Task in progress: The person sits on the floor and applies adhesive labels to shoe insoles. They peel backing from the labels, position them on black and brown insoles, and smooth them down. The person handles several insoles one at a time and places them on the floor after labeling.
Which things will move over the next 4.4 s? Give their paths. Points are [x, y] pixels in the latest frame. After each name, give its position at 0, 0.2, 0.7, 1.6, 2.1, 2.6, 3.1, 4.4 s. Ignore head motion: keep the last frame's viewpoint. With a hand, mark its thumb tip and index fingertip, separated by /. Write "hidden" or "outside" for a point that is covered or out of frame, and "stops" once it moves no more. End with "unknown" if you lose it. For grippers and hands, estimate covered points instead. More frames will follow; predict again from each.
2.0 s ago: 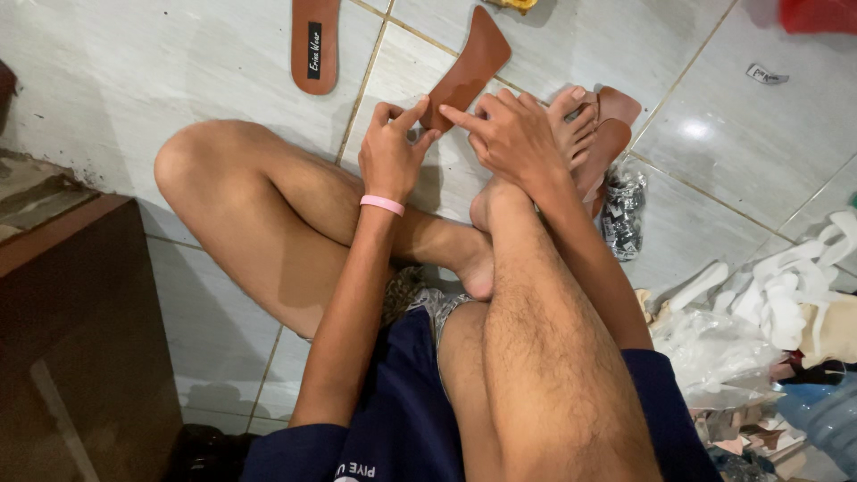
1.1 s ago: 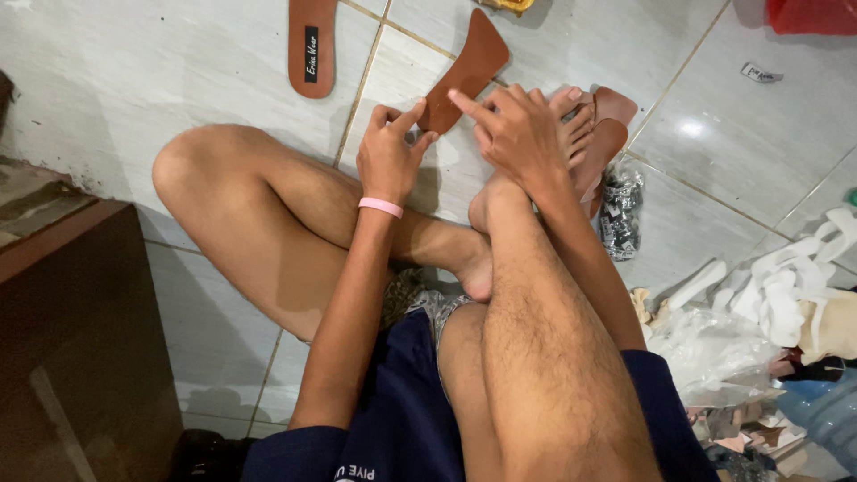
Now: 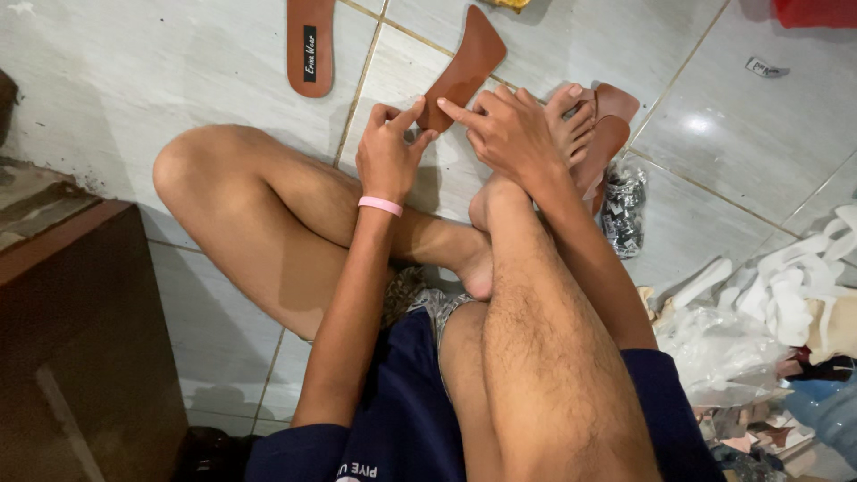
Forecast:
clear plastic bag of black labels: [624, 209] [624, 209] [624, 209] [546, 166] [539, 155] [635, 165] [653, 160] [653, 160]
black label with white lettering: hidden hidden hidden hidden hidden [453, 137] [434, 120] [461, 135]
left hand: [433, 136]/[421, 99] [433, 136]/[421, 99] [432, 139]/[419, 96] [536, 157]/[548, 125] [491, 145]/[495, 130] [434, 141]/[434, 121] [417, 131]/[414, 120] [442, 143]/[438, 134]
right hand: [471, 124]/[442, 100] [474, 121]/[447, 99] [556, 147]/[567, 129] [541, 176]/[597, 143] [535, 157]/[555, 122] [600, 163]/[674, 124] [546, 90]/[572, 49] [494, 125]/[495, 118]

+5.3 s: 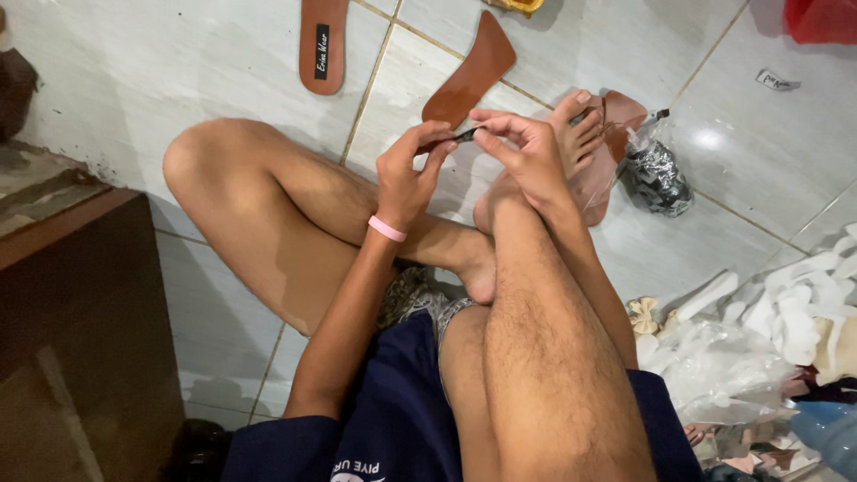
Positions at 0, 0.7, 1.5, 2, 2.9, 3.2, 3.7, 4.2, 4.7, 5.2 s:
black label with white lettering: [463, 135] [472, 114] [460, 121] [476, 102] [463, 97] [460, 97] stops
left hand: [452, 142]/[444, 121] [439, 126]/[430, 100] [451, 136]/[447, 124] [442, 130]/[427, 100] [434, 169]/[437, 113] [434, 170]/[438, 112] [434, 170]/[436, 106] stops
right hand: [481, 137]/[479, 128] [485, 117]/[483, 115] [482, 114]/[505, 58] [474, 112]/[503, 55] [463, 100]/[507, 57] [460, 97]/[504, 56] [460, 97]/[501, 58] [467, 91]/[507, 46] [480, 82]/[505, 49] [477, 81]/[498, 47]

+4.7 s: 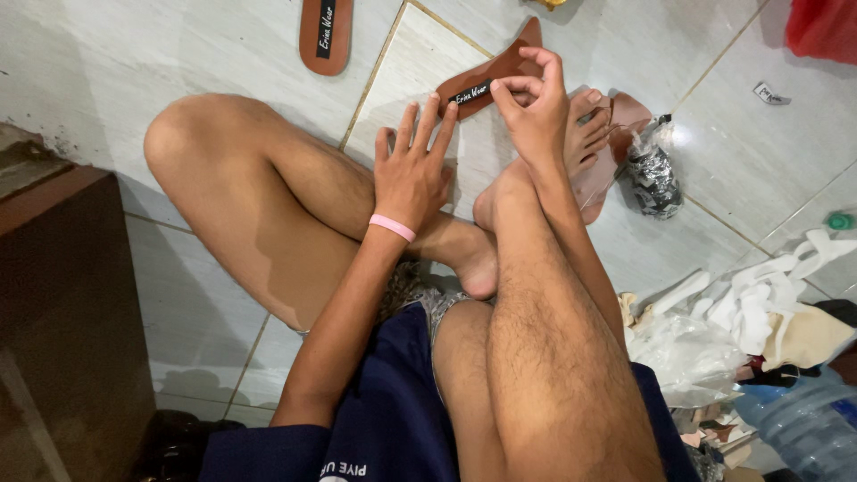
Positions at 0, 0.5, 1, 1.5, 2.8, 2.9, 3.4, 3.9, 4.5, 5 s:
left hand: [443, 169]/[452, 103] [442, 172]/[450, 105] [441, 172]/[450, 105] [441, 173]/[450, 107] [475, 162]/[466, 104] [476, 159]/[464, 102] [473, 158]/[457, 98] [476, 159]/[462, 99] [474, 166]/[459, 104] [471, 168]/[451, 101]
right hand: [494, 85]/[522, 52] [493, 83]/[517, 51] [495, 82]/[519, 52] [475, 93]/[516, 46] [486, 90]/[522, 48] [484, 90]/[521, 46] [484, 86]/[518, 46] [472, 92]/[518, 43] [487, 83]/[525, 36] [486, 86]/[525, 39]

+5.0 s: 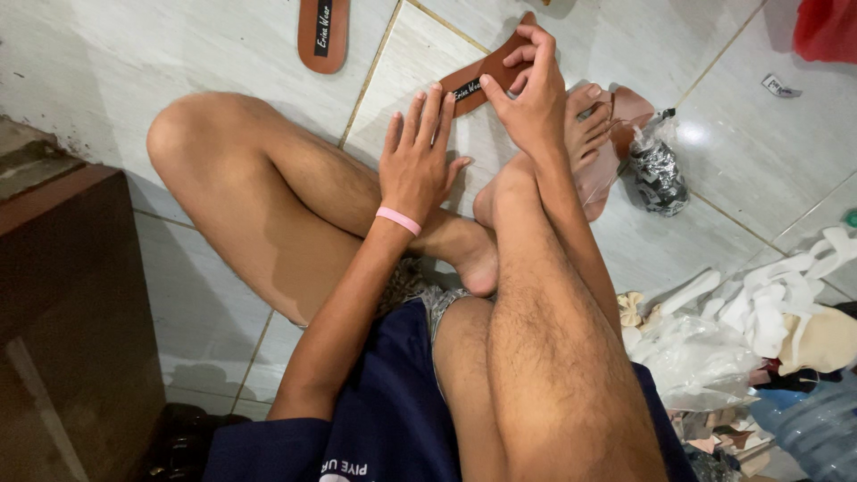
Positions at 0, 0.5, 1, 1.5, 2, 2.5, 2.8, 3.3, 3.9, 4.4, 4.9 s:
left hand: [468, 162]/[447, 93] [465, 163]/[448, 101] [468, 160]/[447, 95] [465, 159]/[446, 93] [460, 156]/[436, 96] [436, 124]/[425, 86] [431, 125]/[428, 102] [466, 115]/[452, 92] [446, 100]/[443, 96] [465, 120]/[454, 97] [460, 118]/[454, 98]
right hand: [483, 78]/[522, 30] [463, 91]/[521, 24] [460, 93]/[524, 19] [480, 76]/[538, 14] [469, 73]/[540, 7] [556, 36]/[593, 5] [535, 48]/[576, 12] [485, 84]/[531, 26] stops

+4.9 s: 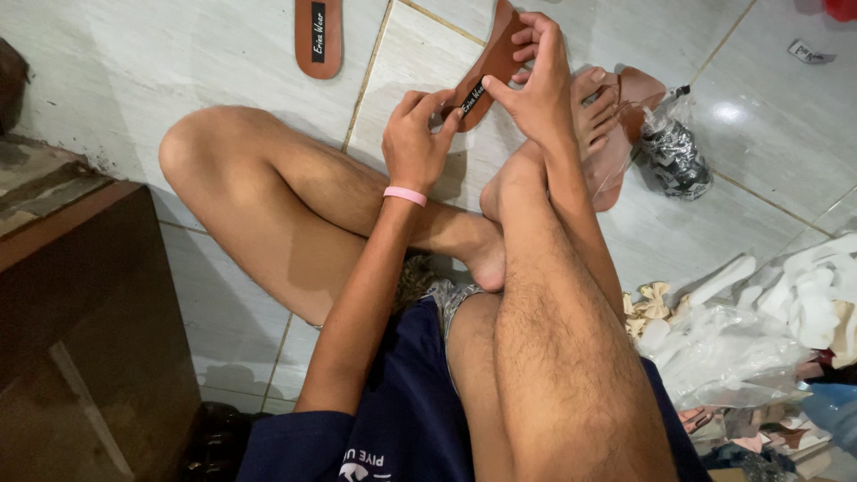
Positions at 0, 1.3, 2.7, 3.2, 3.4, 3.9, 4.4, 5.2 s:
brown insole with black underside: [490, 67] [489, 66] [492, 69] [495, 67] [498, 72] [512, 84] [491, 90] outside
black label with white lettering: [473, 98] [473, 97] [476, 95] [477, 95] [479, 98] [482, 91] [462, 102] [349, 23]
left hand: [457, 114]/[450, 94] [461, 112]/[447, 92] [435, 141]/[465, 101] [469, 132]/[439, 87] [470, 133]/[451, 96] [425, 102]/[406, 75] [429, 105]/[428, 86] [374, 137]/[307, 85]
right hand: [481, 78]/[523, 13] [482, 80]/[524, 11] [493, 77]/[525, 11] [521, 49]/[552, 0] [511, 63]/[553, 8] [553, 83]/[598, 35] [532, 78]/[576, 35] outside

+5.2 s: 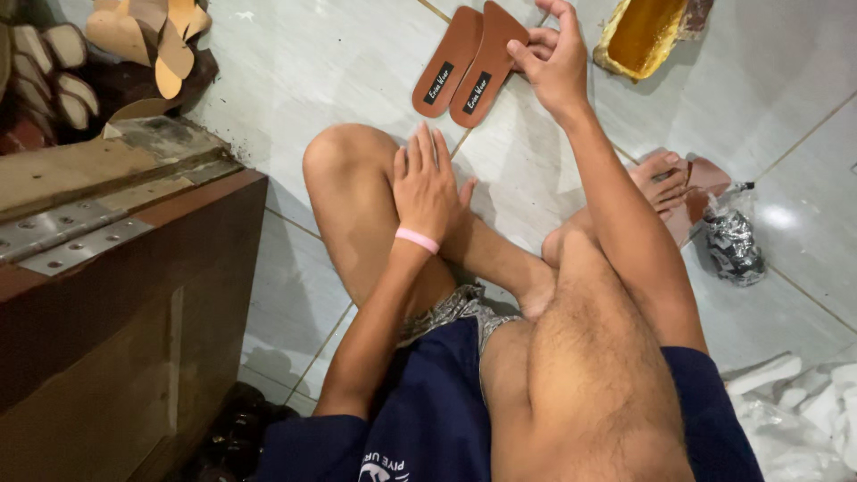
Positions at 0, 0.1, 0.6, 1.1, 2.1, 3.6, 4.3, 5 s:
brown insole with black underside: [489, 64] [489, 63] [484, 68] [484, 72] [482, 75] [553, 148] stops
left hand: [471, 180]/[431, 131] [471, 172]/[428, 121] [473, 174]/[438, 117] [475, 171]/[432, 117] [469, 172]/[429, 120] [516, 190]/[511, 155] [516, 184]/[510, 151] [516, 201]/[513, 168]
right hand: [506, 36]/outside [508, 36]/outside [501, 42]/[526, 3] [500, 41]/outside [495, 43]/outside [641, 101]/[648, 67] unknown

